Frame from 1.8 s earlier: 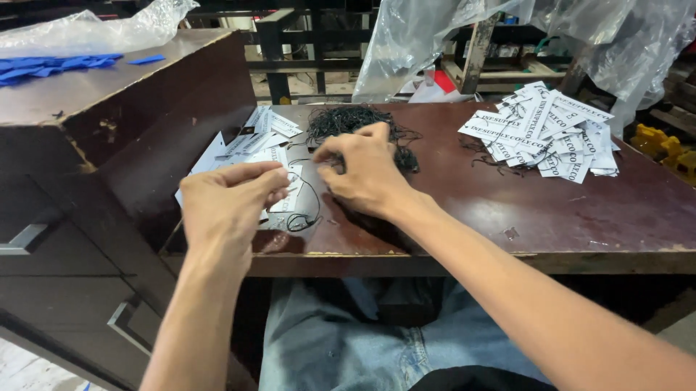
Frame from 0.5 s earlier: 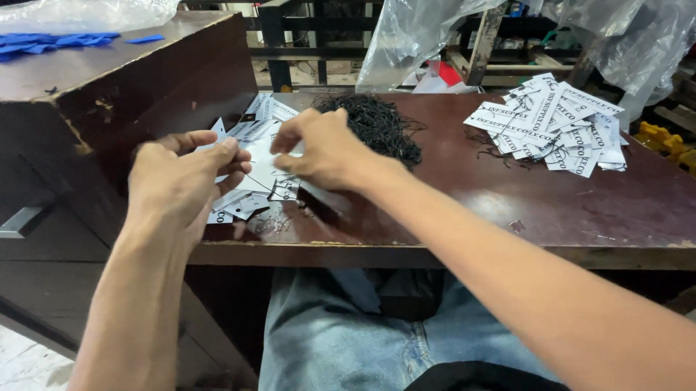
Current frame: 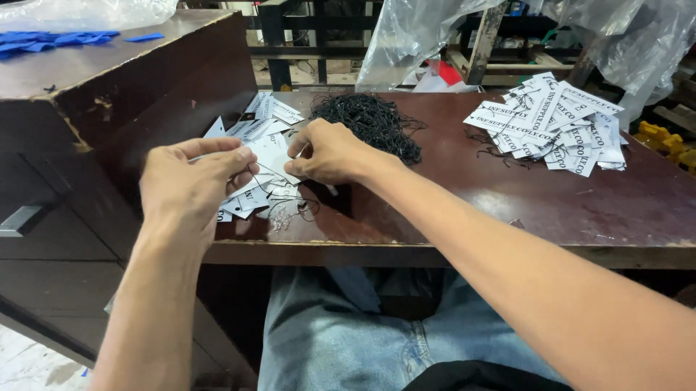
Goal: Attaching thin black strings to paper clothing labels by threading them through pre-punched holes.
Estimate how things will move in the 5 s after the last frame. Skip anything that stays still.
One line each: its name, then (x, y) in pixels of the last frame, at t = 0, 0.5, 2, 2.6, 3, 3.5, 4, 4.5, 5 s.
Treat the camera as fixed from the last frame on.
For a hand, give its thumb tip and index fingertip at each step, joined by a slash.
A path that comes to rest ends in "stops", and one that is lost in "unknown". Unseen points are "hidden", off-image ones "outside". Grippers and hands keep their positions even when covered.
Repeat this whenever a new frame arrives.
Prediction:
white printed clothing label: (276, 157) (281, 145) (370, 155) (381, 169) (389, 176) (385, 164) (375, 161) (368, 158) (383, 142)
thin black string: (285, 195) (284, 198) (360, 183) (361, 186) (364, 177) (365, 152) (377, 131) (399, 129) (391, 156)
left hand: (250, 150)/(242, 146) (255, 167)/(247, 162) (359, 153)/(357, 146) (353, 151)/(354, 148) (359, 149)/(361, 145) (356, 145)/(362, 147) (335, 152)/(349, 153) (330, 146)/(340, 149) (345, 134)/(354, 137)
right hand: (291, 167)/(290, 156) (285, 156)/(293, 141) (383, 169)/(370, 159) (369, 166)/(366, 155) (364, 146)/(357, 140) (375, 145)/(377, 149) (419, 134)/(418, 138) (463, 133)/(464, 143) (429, 147)/(431, 155)

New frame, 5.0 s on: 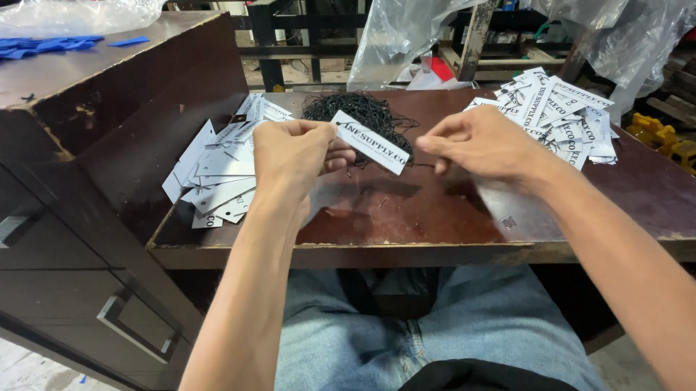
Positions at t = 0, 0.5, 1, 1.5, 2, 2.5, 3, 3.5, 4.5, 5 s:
white printed clothing label: (370, 142) (491, 90) (536, 99) stops
thin black string: (381, 155) (485, 108) hidden hidden hidden hidden hidden hidden hidden hidden
thin black string: hidden hidden hidden hidden (356, 157) (332, 142) (299, 131) (282, 132) (255, 105) (287, 131)
left hand: (332, 135)/(342, 137) (332, 142)/(334, 144) (279, 160)/(284, 172) (350, 171)/(328, 157) (347, 154)/(348, 161) (305, 135)/(315, 148) (274, 145)/(285, 156) (248, 129)/(263, 144) (201, 80)/(218, 94) (269, 137)/(273, 144)
right hand: (418, 145)/(421, 153) (511, 113)/(514, 111) (541, 112)/(551, 122) (407, 155)/(414, 162) (354, 168)/(347, 159) (379, 143)/(374, 134) (402, 133)/(389, 128) (357, 151)/(356, 148) (358, 149)/(352, 134) (401, 139)/(379, 132)

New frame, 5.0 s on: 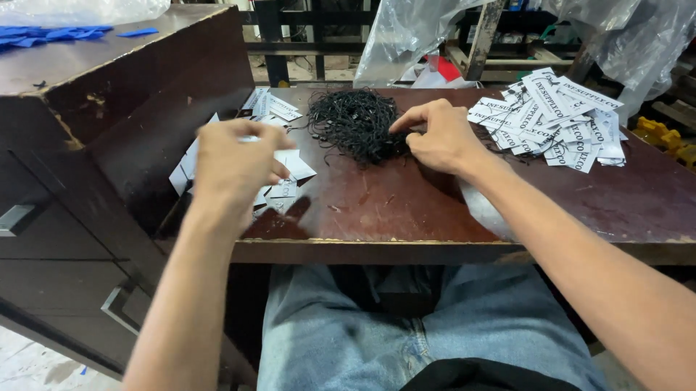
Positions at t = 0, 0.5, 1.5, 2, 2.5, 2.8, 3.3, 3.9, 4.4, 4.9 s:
thin black string: hidden hidden (335, 156) (329, 148) (292, 208) (292, 208) (295, 224) (306, 206) (364, 175) (386, 186)
left hand: (278, 132)/(281, 139) (346, 162)/(347, 155) (301, 130)/(312, 128) (319, 118)/(325, 122) (258, 141)/(270, 144) (291, 182)/(296, 173) (291, 231)/(313, 231) (299, 189)/(317, 200) (268, 164)/(254, 143) (250, 163)/(254, 167)
right hand: (409, 137)/(388, 129) (388, 135)/(373, 127) (382, 125)/(378, 123) (404, 124)/(397, 116) (353, 162)/(338, 160) (336, 163)/(329, 167) (324, 158)/(317, 164) (305, 200)/(306, 194) (369, 132)/(373, 132) (402, 114)/(403, 110)

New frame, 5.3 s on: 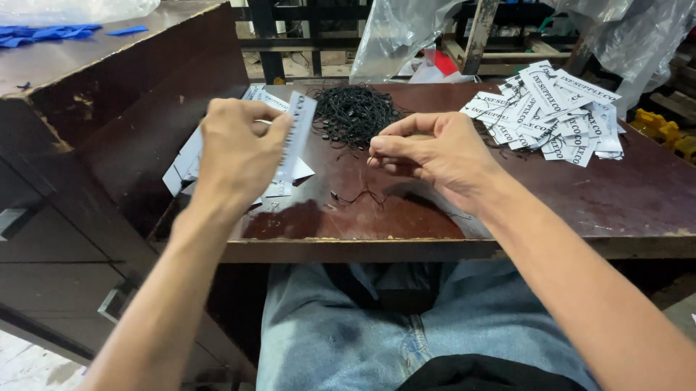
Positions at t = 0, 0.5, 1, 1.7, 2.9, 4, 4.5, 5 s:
white printed clothing label: (295, 136) (346, 133) (363, 135) (366, 137) (396, 124) (406, 133) (410, 131) (405, 135)
thin black string: (370, 192) (372, 194) (377, 199) (394, 194) (376, 187) (371, 180) (378, 181) (386, 177)
left hand: (286, 120)/(292, 120) (349, 140)/(337, 121) (354, 140)/(372, 129) (365, 133)/(372, 132) (356, 124)/(362, 130) (362, 138)/(364, 142) (369, 143)/(367, 133) (368, 139)/(373, 140)
right hand: (371, 146)/(379, 140) (378, 148)/(377, 142) (369, 139)/(373, 130) (364, 141)/(374, 127) (408, 127)/(419, 107) (418, 132)/(431, 122) stops

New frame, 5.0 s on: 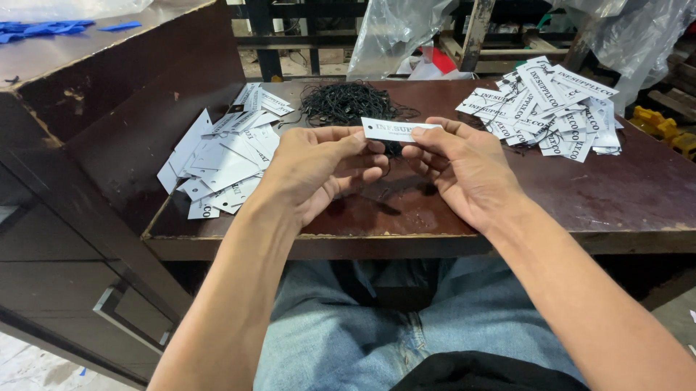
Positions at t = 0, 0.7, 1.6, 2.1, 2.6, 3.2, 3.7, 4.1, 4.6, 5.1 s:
white printed clothing label: (402, 131) (402, 135) (400, 123) (412, 120) (433, 107) (463, 100) (500, 68) (565, 59) (581, 70) (572, 84)
thin black string: (383, 174) (381, 176) (370, 173) (363, 148) (378, 102) (405, 106) (461, 88) (527, 85) (544, 86) (543, 87)
left hand: (365, 135)/(370, 136) (384, 129)/(372, 142) (351, 110)/(356, 113) (326, 94)/(329, 98) (307, 90)/(313, 94) (310, 87)/(317, 100) (351, 113)/(352, 116) (345, 130)/(347, 135) (328, 137)/(329, 145) (304, 135)/(309, 143)
right hand: (414, 129)/(427, 121) (406, 137)/(422, 122) (415, 124)/(421, 122) (427, 115)/(433, 114) (450, 104)/(457, 101) (483, 103)/(487, 93) (522, 72)/(525, 63) (578, 63)/(587, 61) (608, 65)/(615, 66) (606, 57)/(620, 65)

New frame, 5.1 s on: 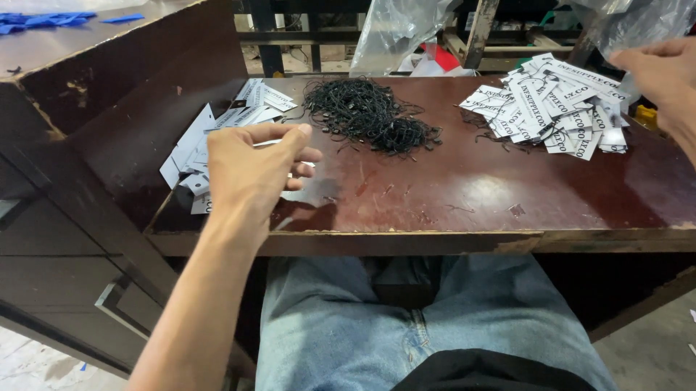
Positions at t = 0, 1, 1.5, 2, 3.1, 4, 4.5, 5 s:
thin black string: hidden hidden (339, 144) (329, 109) (266, 86) (235, 89) (257, 101) (276, 122)
tangled pile of black strings: (365, 114) (365, 114) (365, 114) (365, 114) (355, 111) (347, 112) (354, 109) (362, 109)
white label, blank side up: hidden hidden (301, 154) (321, 151) stops
left hand: (310, 127)/(315, 135) (309, 159)/(292, 142) (310, 155)/(304, 142) (343, 113)/(339, 106) (246, 64)/(246, 68) (208, 59)/(207, 59) (209, 74)/(207, 77) (202, 75)/(190, 75)
right hand: (613, 53)/(628, 61) (375, 137)/(370, 130) (341, 144)/(347, 144) (327, 104)/(326, 118) (382, 107)/(375, 107) (354, 129)/(354, 131) (374, 108)/(374, 115) (401, 102)/(398, 107)

